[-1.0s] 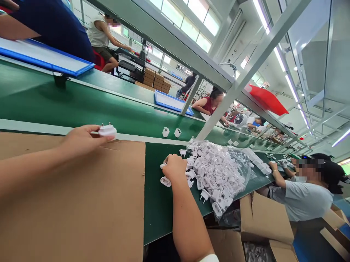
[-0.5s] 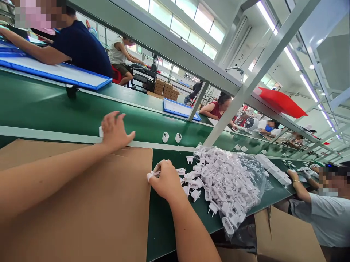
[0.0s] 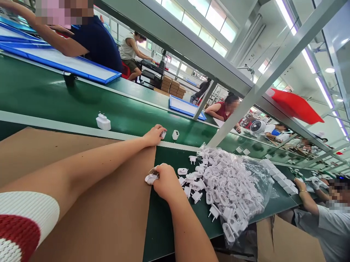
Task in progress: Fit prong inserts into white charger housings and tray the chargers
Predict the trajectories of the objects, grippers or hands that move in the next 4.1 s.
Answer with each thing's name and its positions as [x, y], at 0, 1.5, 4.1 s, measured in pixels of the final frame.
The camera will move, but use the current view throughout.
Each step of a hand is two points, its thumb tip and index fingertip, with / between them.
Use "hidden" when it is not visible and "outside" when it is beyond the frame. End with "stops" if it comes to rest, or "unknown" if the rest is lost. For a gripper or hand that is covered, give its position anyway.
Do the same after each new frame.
white charger housing: [163, 135] [103, 182] [112, 125]
white prong insert: [150, 178] [138, 177] hidden
left hand: [163, 139]/[167, 132] [135, 183]/[131, 184] unknown
right hand: [158, 182]/[151, 181] [145, 179]/[132, 174] [149, 167]/[153, 159]

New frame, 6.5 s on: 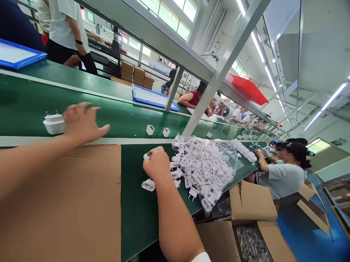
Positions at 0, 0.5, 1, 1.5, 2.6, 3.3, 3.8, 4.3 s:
white charger housing: [150, 130] [143, 128] [117, 145] [34, 197] outside outside [13, 176] [95, 124]
white prong insert: [147, 156] [133, 169] [121, 169] [110, 178] [89, 184] [89, 184] hidden hidden
white prong insert: [148, 185] [148, 185] [148, 185] hidden hidden hidden hidden [141, 166]
left hand: [114, 124]/[99, 109] [150, 133]/[143, 129] unknown
right hand: [149, 159]/[148, 156] [139, 168]/[133, 164] [126, 168]/[122, 158] [109, 182]/[110, 174] [94, 184]/[86, 181] [107, 183]/[89, 186] [116, 186]/[123, 156] [143, 165]/[142, 163]

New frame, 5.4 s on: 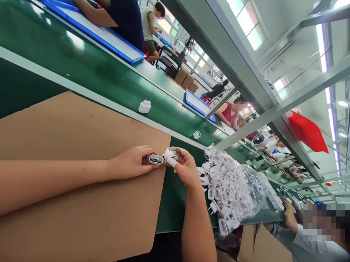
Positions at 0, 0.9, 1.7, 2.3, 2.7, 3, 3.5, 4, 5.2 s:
white charger housing: [156, 159] [148, 157] [156, 151] [148, 121] [143, 104] [143, 104] [143, 104] [143, 104] hidden
white charger housing: [197, 135] [197, 135] [197, 135] [197, 135] [173, 117] [164, 154] [150, 159] [149, 159] hidden
white prong insert: [169, 154] [158, 159] hidden hidden hidden hidden hidden hidden hidden
white prong insert: hidden hidden hidden [172, 151] [177, 149] [174, 151] [158, 158] [157, 159] hidden
left hand: [159, 165]/[158, 162] [158, 165]/[150, 166] [160, 155]/[157, 152] [160, 112]/[154, 97] [171, 124]/[170, 117] [159, 159]/[166, 151] [158, 166]/[153, 166] [157, 166]/[148, 167] unknown
right hand: [164, 158]/[168, 150] [162, 161]/[157, 159] [166, 152]/[169, 146] [171, 154]/[171, 149] [175, 149]/[178, 147] [173, 149]/[176, 143] [161, 158]/[161, 156] [164, 162]/[155, 157] [155, 151]/[165, 143]

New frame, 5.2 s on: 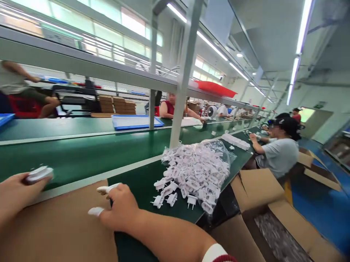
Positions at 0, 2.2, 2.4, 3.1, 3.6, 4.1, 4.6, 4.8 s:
white prong insert: hidden hidden hidden hidden hidden hidden [141, 188] [134, 192]
right hand: [80, 217]/[93, 195] [141, 166]/[135, 172] [166, 164]/[168, 165] [172, 154]/[173, 152] [167, 163]/[170, 157] [172, 169]/[168, 167] [148, 190]/[141, 188] [137, 193]/[130, 195]

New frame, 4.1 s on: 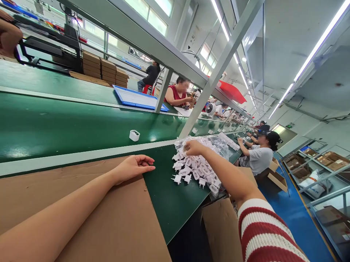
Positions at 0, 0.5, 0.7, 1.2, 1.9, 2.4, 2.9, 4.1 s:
white charger housing: [134, 135] [134, 135] [134, 135] [134, 135] [138, 185] [106, 205] [104, 208] [138, 176]
white prong insert: hidden [162, 166] [158, 168] [135, 171] [139, 169] [120, 190] [123, 187] hidden
left hand: [158, 168]/[155, 164] [123, 147]/[123, 144] [118, 148]/[117, 142] [117, 144]/[94, 140] [128, 187]/[126, 180] [127, 194]/[120, 198] [127, 194]/[119, 198] [138, 171]/[139, 168]
right hand: [188, 155]/[183, 152] [169, 169]/[162, 167] [160, 170]/[154, 171] [135, 168]/[135, 167] [138, 167]/[138, 163] [128, 186]/[116, 187] [135, 187]/[121, 188] [132, 178]/[134, 157]

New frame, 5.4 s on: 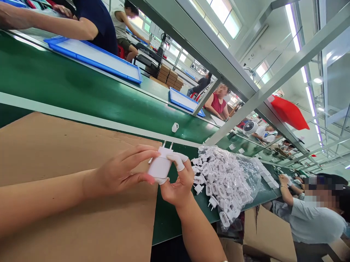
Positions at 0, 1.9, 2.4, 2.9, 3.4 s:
white charger housing: [160, 167] hidden hidden [82, 103] [82, 103]
white charger housing: [175, 127] [175, 127] [175, 127] [158, 144] [137, 165]
white prong insert: hidden [156, 161] [160, 153] [163, 156] [152, 161]
right hand: [165, 174]/[167, 157] [154, 167]/[153, 153] [159, 154]/[158, 149] [160, 154]/[164, 147] [155, 161]/[152, 157]

